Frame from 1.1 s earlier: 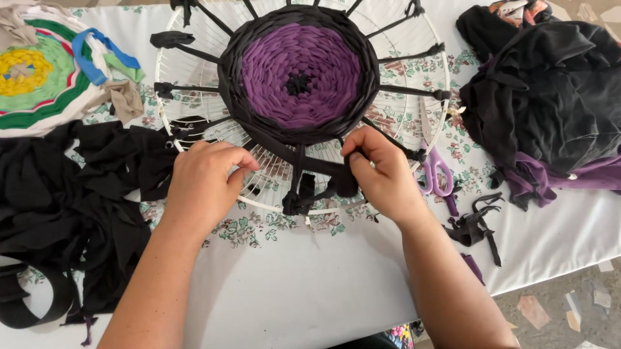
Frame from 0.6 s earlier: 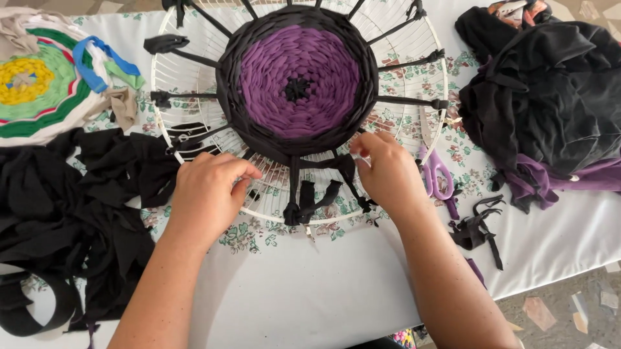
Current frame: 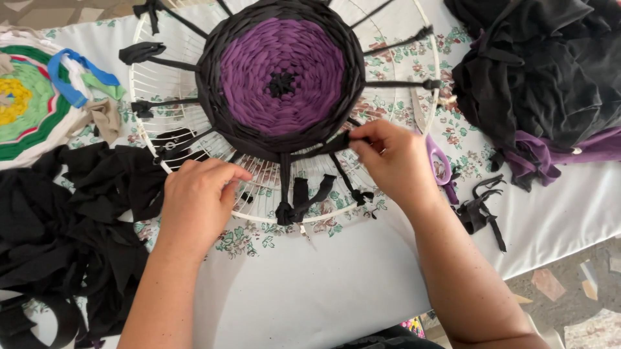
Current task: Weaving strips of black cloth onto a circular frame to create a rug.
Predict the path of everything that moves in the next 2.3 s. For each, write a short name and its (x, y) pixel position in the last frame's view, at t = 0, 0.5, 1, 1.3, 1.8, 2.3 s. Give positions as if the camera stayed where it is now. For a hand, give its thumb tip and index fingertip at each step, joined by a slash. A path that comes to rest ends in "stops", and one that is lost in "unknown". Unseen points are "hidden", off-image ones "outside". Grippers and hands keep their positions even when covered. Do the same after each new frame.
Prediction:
black cloth weaving strip: (323, 149) (309, 152) (336, 154) (335, 150) (332, 156) (331, 159)
left hand: (237, 184)/(246, 179) (238, 168)/(251, 156) (340, 168)/(335, 128) (326, 155)/(325, 152) (327, 158)/(324, 156) (327, 157)/(325, 160)
right hand: (354, 146)/(356, 135) (342, 163)/(329, 150) (354, 142)/(351, 128) (363, 131)/(350, 124) (350, 149)/(348, 124) (339, 158)/(341, 159)

